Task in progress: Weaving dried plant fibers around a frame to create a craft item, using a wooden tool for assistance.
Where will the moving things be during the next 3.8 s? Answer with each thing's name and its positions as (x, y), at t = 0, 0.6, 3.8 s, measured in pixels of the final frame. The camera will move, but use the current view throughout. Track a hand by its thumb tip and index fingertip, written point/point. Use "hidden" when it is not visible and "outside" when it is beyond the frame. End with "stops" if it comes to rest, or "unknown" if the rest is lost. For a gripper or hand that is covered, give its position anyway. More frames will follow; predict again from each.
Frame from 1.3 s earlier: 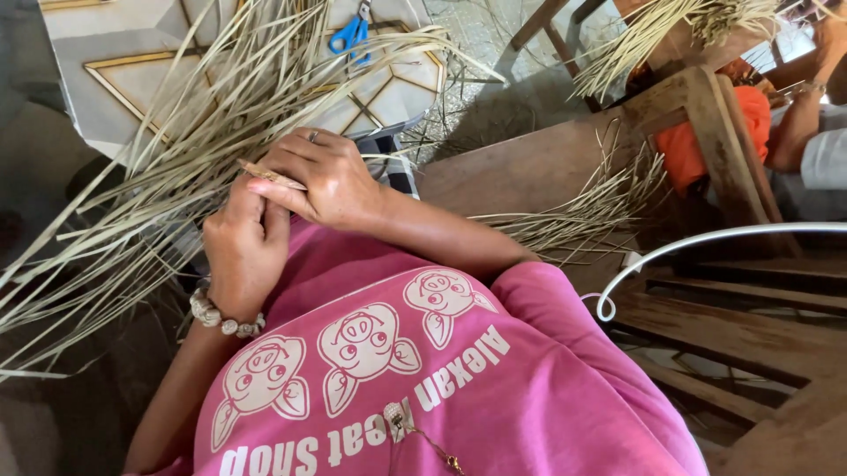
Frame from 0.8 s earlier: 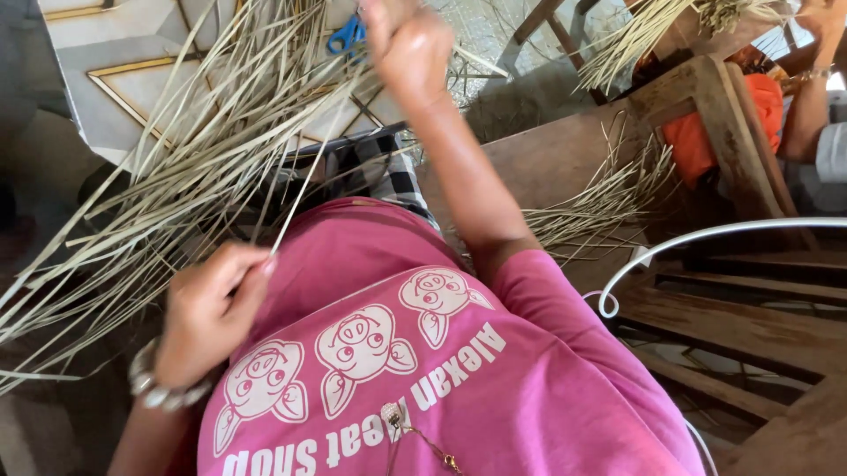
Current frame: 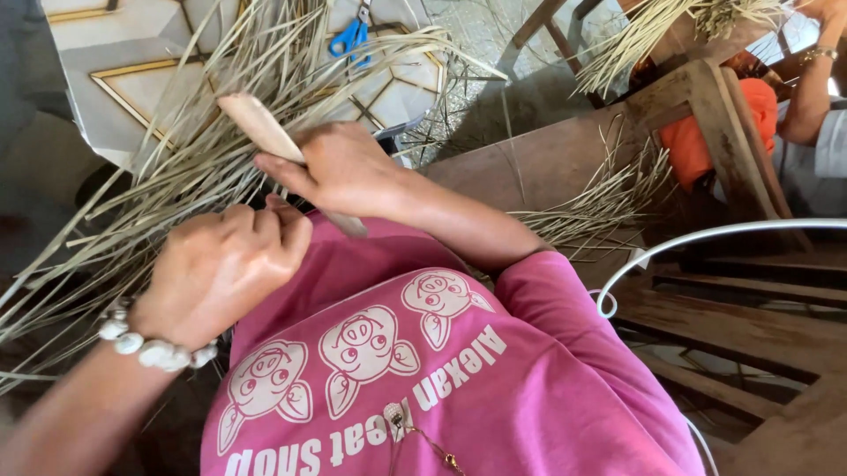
flat wooden tool: (291, 159) (333, 155) hidden
long dried fiber strand: (281, 194) (278, 213) (310, 105)
left hand: (277, 210)/(271, 224) (284, 228)/(268, 239) (253, 121)/(259, 125)
right hand: (261, 158)/(311, 175) (304, 139)/(297, 168) unknown

